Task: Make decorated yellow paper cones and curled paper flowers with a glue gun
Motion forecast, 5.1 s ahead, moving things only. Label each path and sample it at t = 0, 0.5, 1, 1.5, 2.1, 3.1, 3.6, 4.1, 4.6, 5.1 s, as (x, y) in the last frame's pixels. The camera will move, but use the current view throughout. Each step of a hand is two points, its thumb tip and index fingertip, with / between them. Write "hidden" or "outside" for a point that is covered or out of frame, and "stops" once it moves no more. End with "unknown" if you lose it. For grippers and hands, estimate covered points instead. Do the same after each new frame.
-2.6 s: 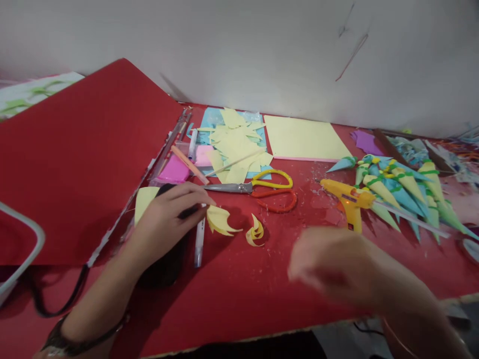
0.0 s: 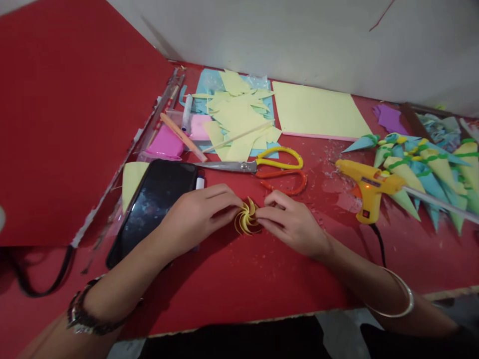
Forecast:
curled yellow paper petal bunch: (243, 218) (245, 221) (246, 221) (248, 228) (252, 230) (253, 235) (251, 235) (252, 235) (253, 232) (254, 231)
curled yellow paper petal bunch: (251, 216) (252, 218) (254, 218) (253, 226) (257, 230) stops
left hand: (239, 208)/(242, 212) (239, 211)/(244, 216) (240, 214)/(245, 217) (245, 224)/(249, 225) (248, 224)/(250, 228) (250, 229)/(254, 234) stops
right hand: (261, 219)/(254, 220) (262, 217)/(257, 218) (261, 218)/(257, 217) (258, 231)/(255, 229) (259, 230)/(259, 231) (260, 232)/(261, 240) (259, 232)/(258, 236) (259, 230)/(258, 236) (260, 229)/(259, 233) (259, 228)/(261, 231)

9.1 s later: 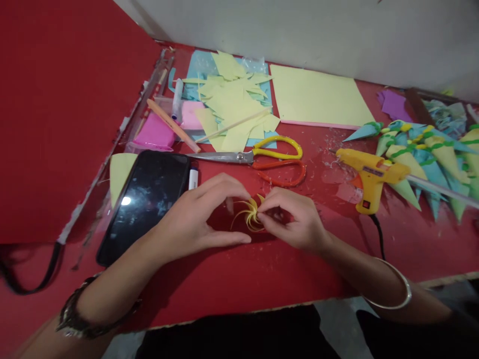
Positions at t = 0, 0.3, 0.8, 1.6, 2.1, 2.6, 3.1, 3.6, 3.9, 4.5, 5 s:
left hand: (251, 237)/(250, 203) (249, 235)/(259, 184) (247, 237)/(251, 188) (240, 228)/(255, 191) (232, 226)/(245, 196) (230, 220)/(236, 209) (240, 234)/(249, 202) (239, 230)/(249, 202) (241, 228)/(252, 200) (242, 228)/(255, 197) (243, 227)/(256, 200)
right hand: (258, 218)/(261, 222) (258, 219)/(258, 223) (253, 234)/(245, 195) (245, 230)/(240, 206) (246, 228)/(242, 197) (245, 243)/(237, 206) (245, 232)/(239, 211) (244, 235)/(239, 216) (246, 233)/(238, 214) (245, 235)/(237, 212) (246, 232)/(242, 218)

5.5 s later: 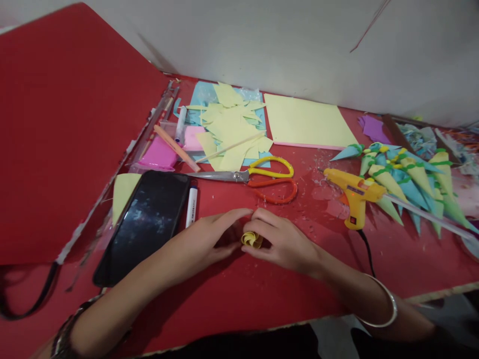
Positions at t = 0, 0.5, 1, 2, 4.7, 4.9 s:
curled yellow paper petal bunch: (249, 239) (251, 237) (255, 232) (253, 227) (225, 210) (225, 210)
curled yellow paper petal bunch: (254, 238) (256, 236) (260, 230) (259, 225) (236, 204) (236, 204)
yellow paper cone: (123, 189) (123, 189) (123, 189) (123, 189) (168, 166) (157, 153)
yellow hot glue gun: (356, 189) (356, 189) (356, 189) (356, 189) (359, 177) (353, 173)
left hand: (239, 245)/(253, 219) (235, 242)/(254, 213) (240, 237)/(253, 214) (246, 236)/(240, 233) (169, 182)/(167, 193) (179, 171)/(202, 178)
right hand: (243, 248)/(244, 240) (242, 246)/(243, 235) (247, 239)/(249, 231) (247, 235)/(246, 228) (361, 195)/(357, 185) unknown

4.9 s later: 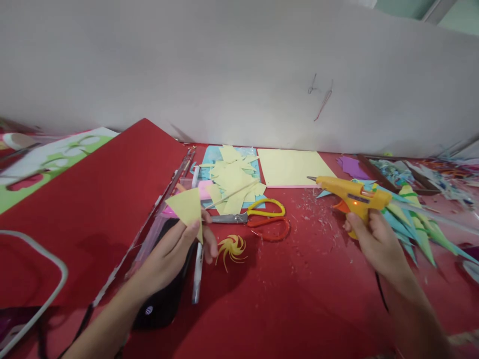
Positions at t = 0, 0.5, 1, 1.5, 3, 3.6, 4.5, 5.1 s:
yellow paper cone: (189, 209) (229, 223) (227, 233) (228, 236) (234, 259) (236, 255) (230, 252) (225, 250)
yellow hot glue gun: (336, 209) (307, 202) (295, 212) (290, 228) (285, 235) (284, 234) (280, 237) (284, 235)
left hand: (202, 220)/(215, 224) (231, 239)/(238, 233) (225, 239)/(224, 241) (230, 239)/(225, 241) (231, 260)/(226, 255) (220, 248)/(233, 247) (218, 242)/(224, 245) (215, 241)/(215, 248)

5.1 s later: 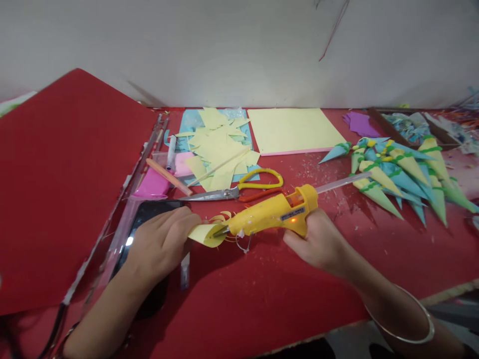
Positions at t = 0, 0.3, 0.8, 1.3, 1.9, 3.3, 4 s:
yellow paper cone: (206, 235) (205, 236) (211, 229) (211, 227) (215, 229) (215, 236) (215, 235)
yellow hot glue gun: (278, 212) (282, 211) (281, 215) (283, 215) (283, 211) (283, 215) (296, 191)
left hand: (195, 225)/(195, 232) (190, 224)/(193, 231) (194, 224)/(202, 222) (199, 229)/(205, 225) (202, 232)/(204, 232) (218, 250)/(227, 250) (220, 248)/(220, 253)
right hand: (288, 233)/(276, 235) (291, 230)/(281, 232) (277, 227)/(274, 218) (291, 226)/(287, 227) (290, 223)/(280, 225) (286, 227)/(286, 220) (288, 205)/(293, 207)

